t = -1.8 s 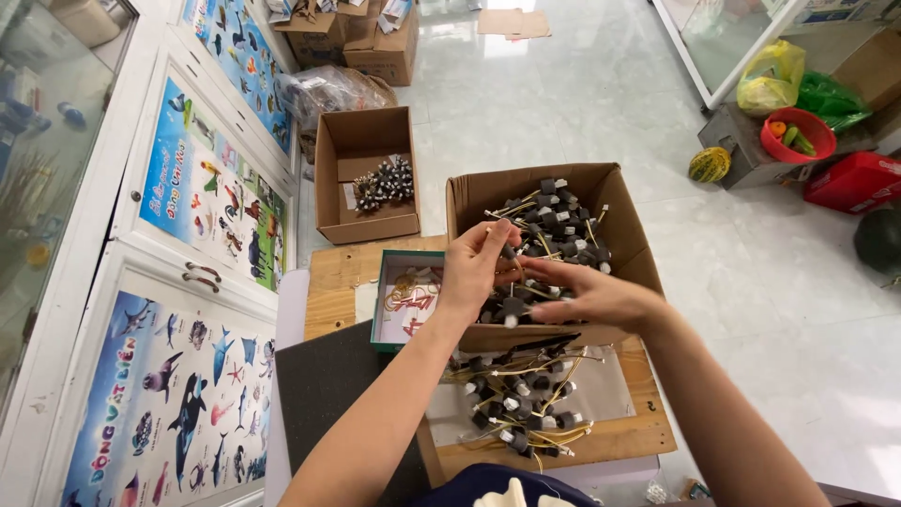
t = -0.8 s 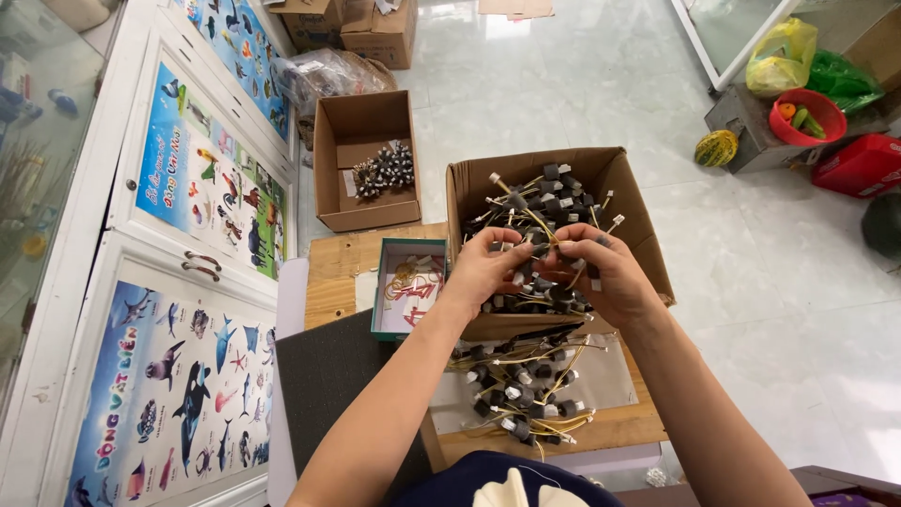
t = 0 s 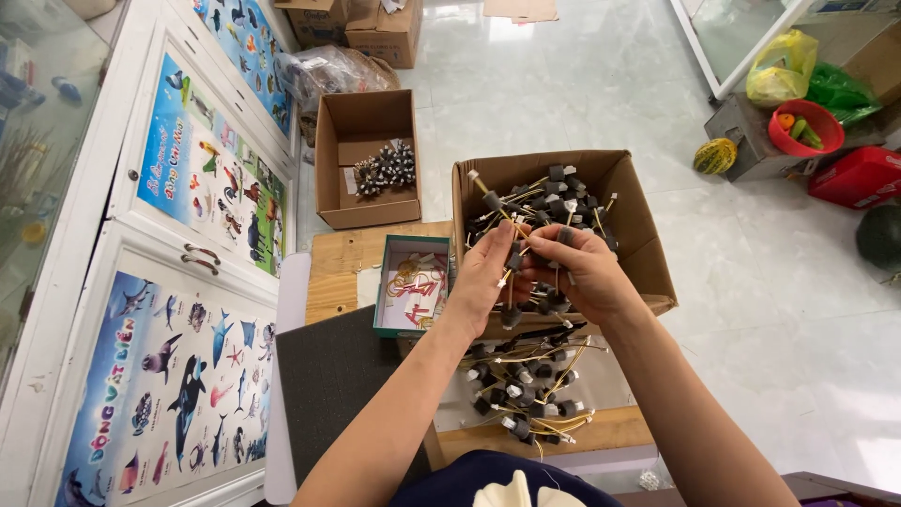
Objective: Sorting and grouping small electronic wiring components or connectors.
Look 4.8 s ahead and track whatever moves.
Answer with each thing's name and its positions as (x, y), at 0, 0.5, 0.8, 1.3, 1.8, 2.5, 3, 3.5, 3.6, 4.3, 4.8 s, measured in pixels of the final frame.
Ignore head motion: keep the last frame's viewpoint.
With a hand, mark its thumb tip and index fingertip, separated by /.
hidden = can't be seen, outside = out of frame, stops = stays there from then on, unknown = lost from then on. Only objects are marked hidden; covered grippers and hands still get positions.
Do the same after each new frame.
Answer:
bundle of yellow wires with grey sleeves and white connectors: (512, 248) (496, 241) (494, 231) (491, 244) (487, 248) (486, 246) (457, 262) (500, 241) (500, 239) (490, 235) (484, 227)
left hand: (506, 226)/(528, 235) (487, 217)/(503, 221) (463, 202)/(486, 188) (485, 206)/(488, 201) (462, 202)/(479, 219) (496, 220)/(511, 230) (461, 220)/(473, 226) (525, 215)/(521, 212) (530, 208)/(531, 206) (501, 189)/(511, 185) (499, 185)/(513, 193)
right hand: (539, 240)/(534, 240) (542, 239)/(535, 223) (528, 236)/(516, 228) (527, 238)/(522, 243) (530, 238)/(520, 239) (513, 210)/(486, 225) (535, 219)/(540, 206) (574, 235)/(564, 223) (567, 245)/(560, 232) (554, 256)/(546, 247) (551, 260)/(542, 242)

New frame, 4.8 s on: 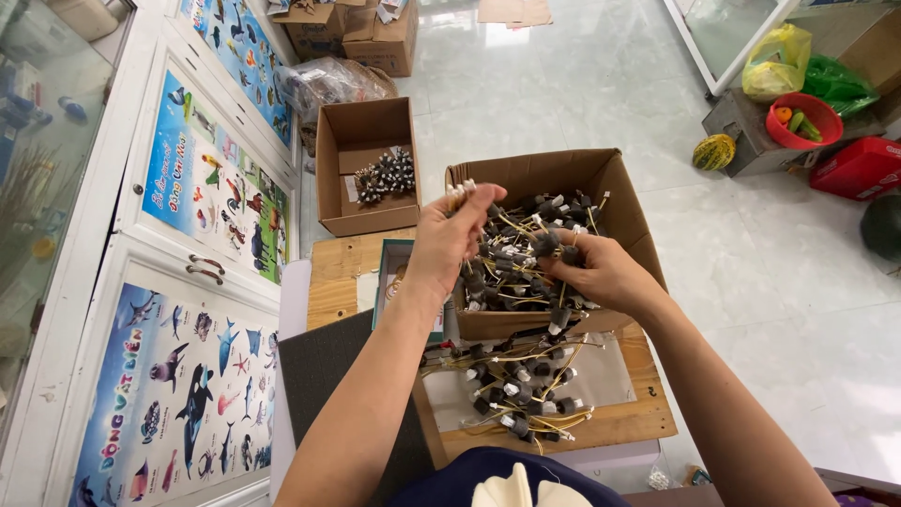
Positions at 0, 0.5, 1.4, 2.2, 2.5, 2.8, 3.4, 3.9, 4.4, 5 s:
bundle of yellow wires with grey sleeves and white connectors: (476, 234) (431, 236) (494, 257) (500, 253) (494, 248) (491, 248) (468, 243) (493, 251) (474, 227) (487, 241)
left hand: (489, 192)/(503, 199) (442, 185)/(451, 199) (520, 219)/(518, 207) (516, 212)/(526, 216) (507, 203)/(518, 199) (504, 203)/(517, 213) (477, 183)/(484, 185) (523, 208)/(525, 207) (479, 168)/(493, 181) (501, 183)/(513, 179)
right hand: (544, 264)/(536, 247) (582, 242)/(571, 230) (538, 261)/(535, 249) (534, 258)/(528, 252) (539, 246)/(533, 249) (573, 216)/(563, 218) (594, 209)/(584, 205) (548, 231)/(531, 200) (576, 217)/(558, 196) (560, 213)/(545, 210)

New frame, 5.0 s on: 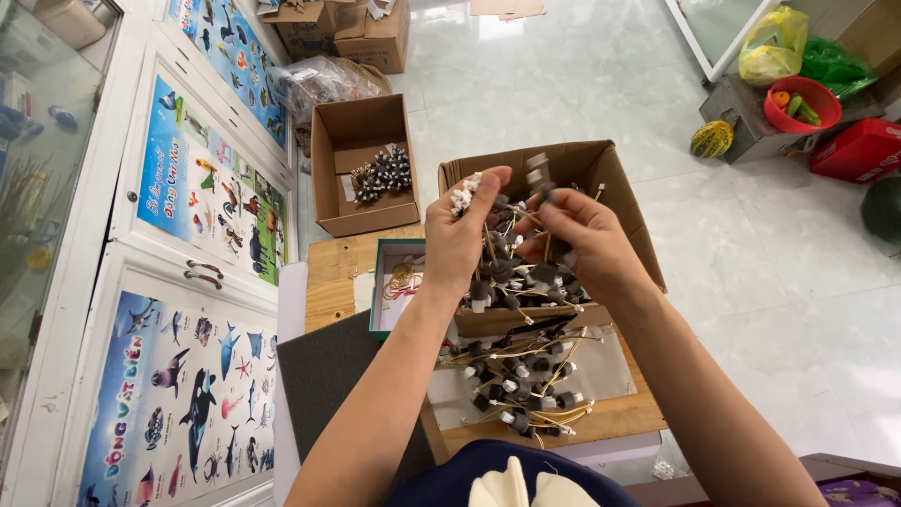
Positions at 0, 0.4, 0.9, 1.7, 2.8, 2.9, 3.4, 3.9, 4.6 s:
bundle of yellow wires with grey sleeves and white connectors: (479, 237) (501, 241) (452, 227) (442, 261) (433, 285) (439, 288) (387, 286) (395, 296) (454, 270)
left hand: (490, 178)/(503, 174) (527, 201)/(535, 201) (443, 173)/(460, 185) (451, 202)/(461, 195) (490, 295)/(497, 262) (488, 297)/(510, 268) (389, 231)/(388, 242) (406, 240)/(409, 246) (484, 219)/(481, 208)
right hand: (552, 207)/(536, 204) (531, 217)/(514, 203) (517, 239)/(503, 219) (482, 246)/(477, 251) (506, 235)/(496, 243) (496, 244)/(487, 252) (486, 277)/(487, 269) (520, 264)/(513, 249) (571, 190)/(557, 190)

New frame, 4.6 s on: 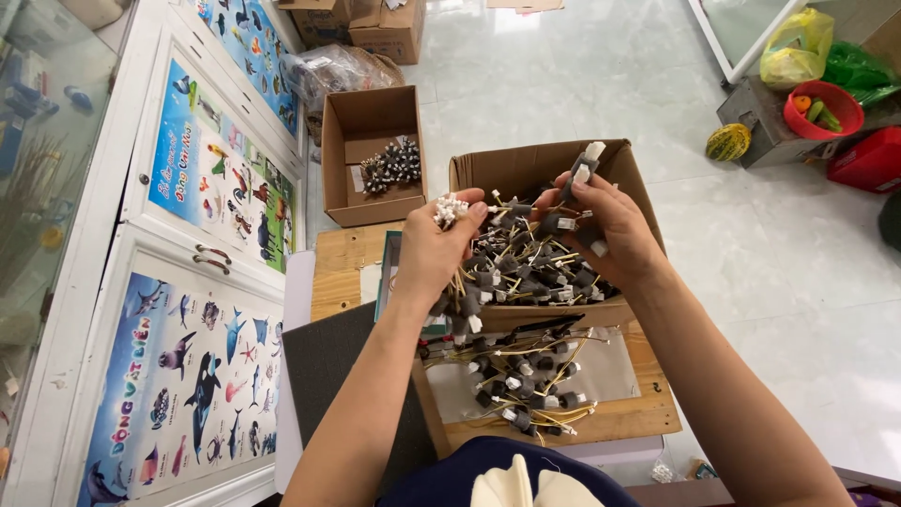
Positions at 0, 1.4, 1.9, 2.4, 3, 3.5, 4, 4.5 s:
bundle of yellow wires with grey sleeves and white connectors: (456, 262) (469, 261) (477, 270) (453, 258) (446, 252) (466, 267) (413, 259) (380, 255)
left hand: (488, 211)/(486, 199) (513, 224)/(504, 222) (510, 240)/(513, 237) (498, 232)/(493, 219) (491, 242)/(490, 230) (493, 238)/(492, 227) (391, 189)/(406, 184) (332, 202)/(350, 206)
right hand: (578, 184)/(564, 183) (542, 218)/(534, 211) (537, 221)/(521, 203) (541, 233)/(535, 212) (566, 214)/(554, 186) (486, 204)/(453, 186) (458, 270)/(447, 252) (520, 169)/(509, 176)

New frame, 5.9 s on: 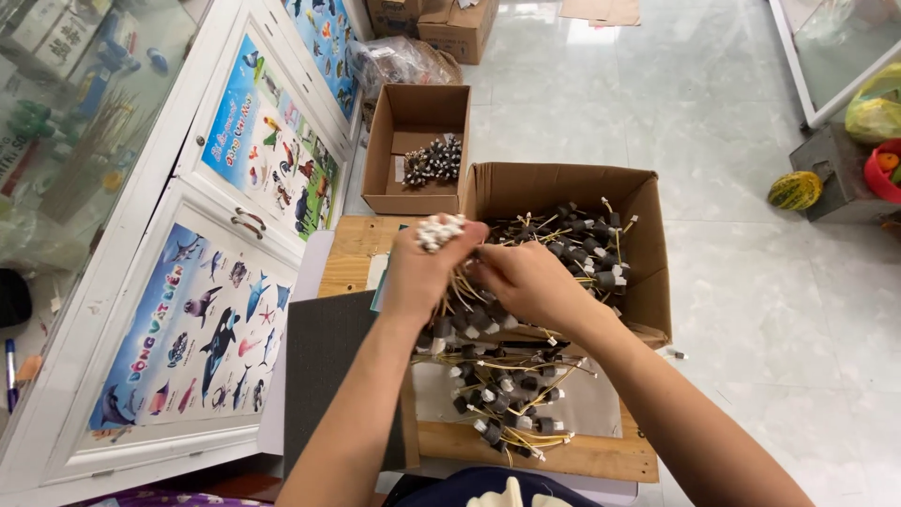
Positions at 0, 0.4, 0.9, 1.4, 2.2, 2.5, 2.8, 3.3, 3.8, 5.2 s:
bundle of yellow wires with grey sleeves and white connectors: (453, 282) (430, 293) (373, 355) (287, 419) (464, 352) (492, 344) (491, 336) (443, 326) (429, 344) (458, 345)
thin rubber band: hidden hidden hidden hidden hidden hidden (422, 257) (411, 312) (404, 336) (439, 339)
left hand: (481, 232)/(475, 246) (452, 243)/(457, 256) (377, 311)/(386, 309) (251, 384)/(310, 333) (417, 247)/(419, 245) (429, 256)/(429, 260) (418, 256)/(417, 255) (406, 308)/(409, 308) (396, 337)/(409, 300) (397, 323)/(420, 334)
right hand: (486, 265)/(492, 266) (433, 302)/(453, 203) (383, 373)/(379, 363) (315, 436)/(315, 426) (463, 359)/(445, 365) (504, 341)/(480, 339) (504, 333)/(487, 339) (454, 324)/(441, 335) (454, 340)/(439, 356) (479, 344)/(473, 361)

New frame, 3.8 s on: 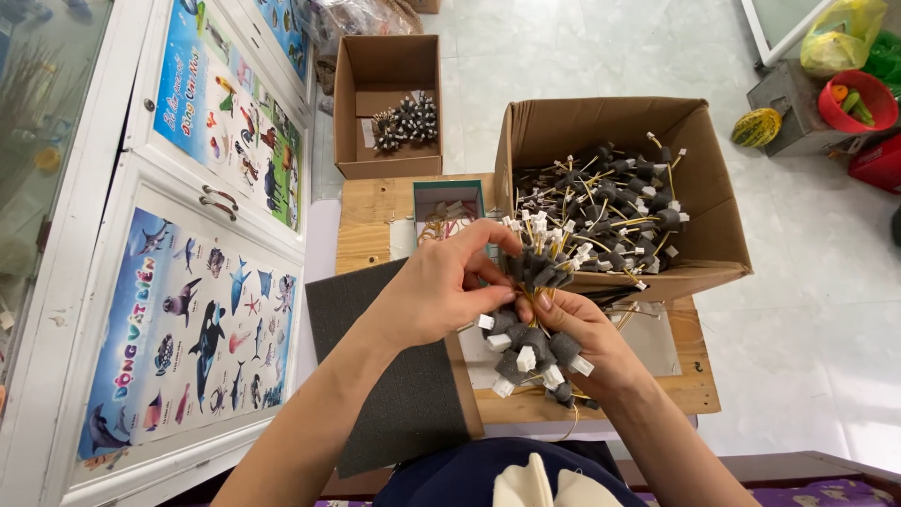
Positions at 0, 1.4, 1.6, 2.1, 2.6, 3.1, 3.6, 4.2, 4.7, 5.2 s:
bundle of yellow wires with grey sleeves and white connectors: (532, 301) (561, 300) (556, 309) (559, 313) (558, 283) (444, 387) (453, 355) (531, 266) (532, 274) (516, 273)
thin rubber band: (518, 293) (544, 295) (542, 305) (541, 309) (519, 282) (476, 308) (477, 293) (511, 245) (515, 253) hidden
left hand: (510, 295)/(517, 252) (493, 283)/(518, 292) (514, 311)/(518, 315) (508, 310)/(510, 300) (476, 316)/(469, 314) (570, 226)/(567, 194) (570, 188)/(591, 138) (495, 226)/(444, 147) (493, 227)/(443, 157) (513, 240)/(491, 199)
right hand: (546, 296)/(530, 316) (580, 296)/(573, 315) (561, 309)/(557, 330) (566, 308)/(565, 331) (575, 283)/(563, 303) (482, 384)/(466, 368) (504, 342)/(495, 340) (544, 263)/(528, 281) (542, 269)/(524, 283) (530, 271)/(511, 285)

